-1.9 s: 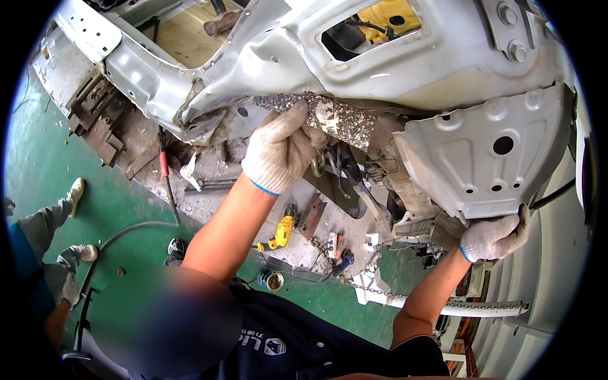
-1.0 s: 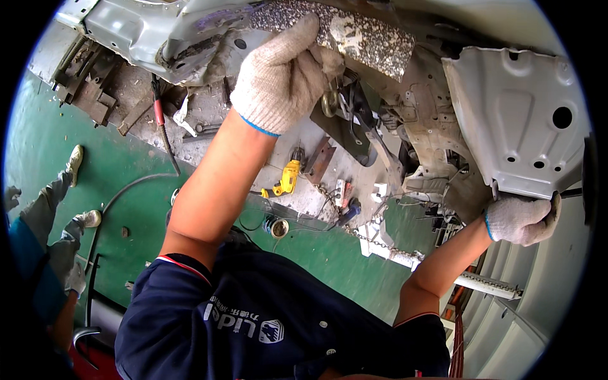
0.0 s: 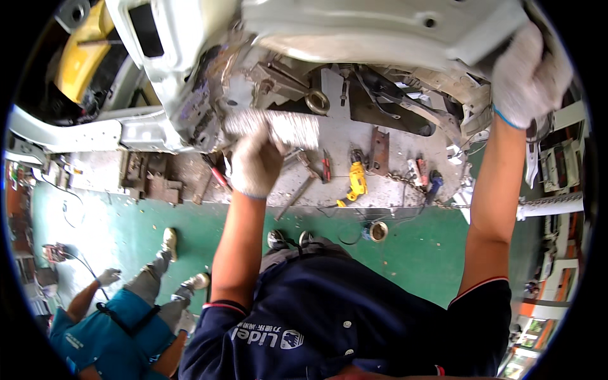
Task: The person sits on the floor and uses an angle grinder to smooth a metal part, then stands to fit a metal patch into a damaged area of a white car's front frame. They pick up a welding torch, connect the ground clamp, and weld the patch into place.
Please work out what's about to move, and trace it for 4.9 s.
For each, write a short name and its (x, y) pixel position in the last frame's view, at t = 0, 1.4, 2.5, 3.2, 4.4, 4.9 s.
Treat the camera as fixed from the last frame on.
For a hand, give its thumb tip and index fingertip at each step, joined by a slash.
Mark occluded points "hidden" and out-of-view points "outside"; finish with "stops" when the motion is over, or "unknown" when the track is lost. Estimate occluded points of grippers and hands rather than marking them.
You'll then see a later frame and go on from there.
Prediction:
speckled metal patch strip: (273, 127) (191, 104) (181, 109) (196, 95) (191, 98) (206, 97)

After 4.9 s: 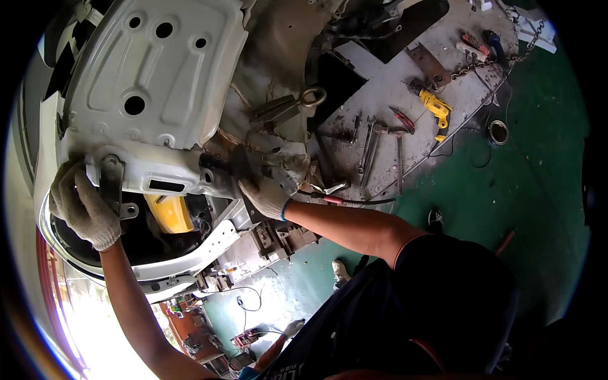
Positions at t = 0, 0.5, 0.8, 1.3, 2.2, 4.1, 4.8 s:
speckled metal patch strip: (244, 176) (242, 181) (240, 177) (239, 178) (227, 181) (273, 180) (242, 176)
left hand: (85, 183)/(82, 172) (99, 177)/(80, 171) (97, 180)/(82, 172) (95, 180)/(81, 173) (92, 181)/(87, 172) (77, 194)/(64, 183) (59, 185)/(69, 173)
right hand: (232, 184)/(234, 189) (235, 186)/(240, 185) (233, 183)/(241, 185) (235, 180)/(243, 180) (223, 186)/(227, 184) (270, 192)/(260, 164) (254, 193)/(246, 175)

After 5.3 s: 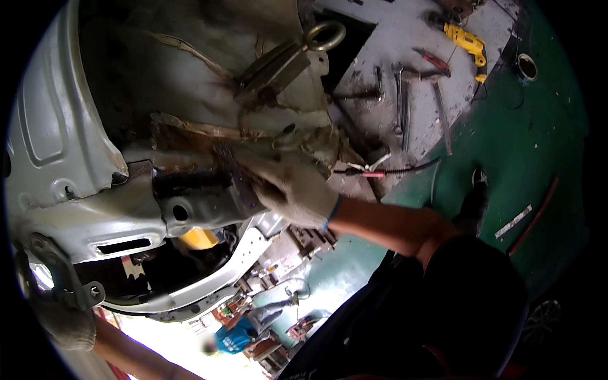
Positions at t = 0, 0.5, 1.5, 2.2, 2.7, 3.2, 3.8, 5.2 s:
speckled metal patch strip: (243, 171) (249, 171) (252, 174) (259, 168) (258, 189) (301, 125) (279, 133) (344, 291)
right hand: (270, 192)/(249, 165) (274, 189)/(249, 159) (272, 188)/(250, 157) (275, 186)/(261, 158) (266, 185)/(261, 170) (298, 146)/(289, 112) (291, 159)/(263, 123) (356, 298)/(347, 284)

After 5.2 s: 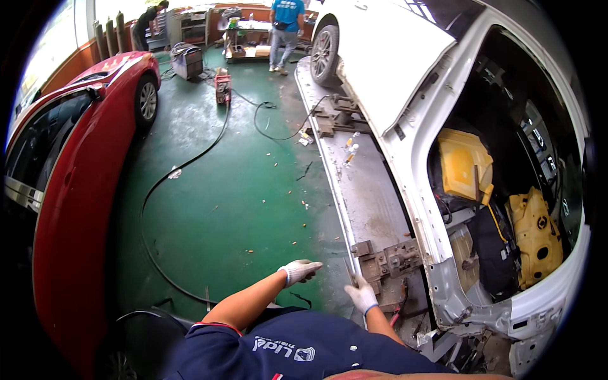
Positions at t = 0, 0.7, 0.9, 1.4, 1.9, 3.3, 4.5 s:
speckled metal patch strip: (351, 275) (252, 216) (215, 206) (194, 203) (180, 140) hidden (194, 80)
left hand: (319, 264)/(315, 272) (243, 204)/(250, 207) (209, 189)/(212, 196) (182, 188)/(188, 196) (180, 132)/(181, 140) (206, 56)/(203, 62) (193, 79)/(190, 80)
right hand: (344, 289)/(350, 277) (309, 223)/(309, 219) (327, 229)/(327, 230) (309, 209)/(310, 213) (280, 160)/(279, 163) (229, 97)/(228, 101) (217, 90)/(216, 93)

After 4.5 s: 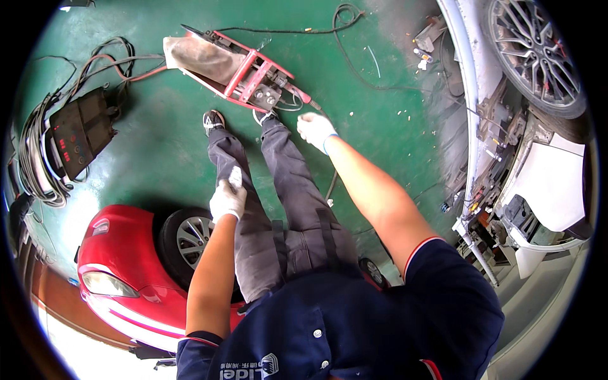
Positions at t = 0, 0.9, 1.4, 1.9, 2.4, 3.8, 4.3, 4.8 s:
speckled metal patch strip: (235, 179) (237, 187) (237, 186) (238, 186) (238, 186) (248, 169) (253, 104) (372, 244)
left hand: (240, 188)/(228, 187) (236, 197)/(227, 183) (236, 196)/(228, 181) (237, 195)/(229, 180) (237, 195)/(229, 179) (245, 179)/(237, 165) (257, 122)/(247, 106) (381, 242)/(381, 234)
right hand: (297, 122)/(297, 124) (257, 104)/(263, 101) (254, 96)/(260, 98) (254, 96)/(260, 99) (263, 105)/(273, 105) (309, 146)/(314, 142) (350, 194)/(344, 192) (389, 252)/(385, 237)

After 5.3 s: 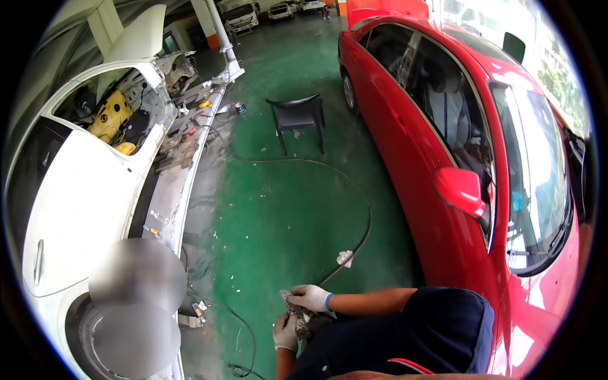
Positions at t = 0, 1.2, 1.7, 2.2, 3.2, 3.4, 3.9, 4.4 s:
speckled metal patch strip: (295, 312) (226, 174) (235, 143) (227, 122) (199, 102) (195, 100) (193, 106) hidden
left hand: (293, 315)/(293, 312) (223, 183)/(225, 187) (227, 149)/(228, 152) (221, 126)/(222, 128) (190, 106)/(190, 106) (186, 100)/(187, 100) (187, 107)/(188, 109) (240, 142)/(241, 146)
right hand: (290, 300)/(290, 296) (227, 159)/(230, 164) (241, 131)/(243, 135) (235, 114)/(236, 116) (206, 97)/(206, 99) (204, 98)/(205, 101) (202, 109)/(204, 113) (234, 117)/(238, 118)

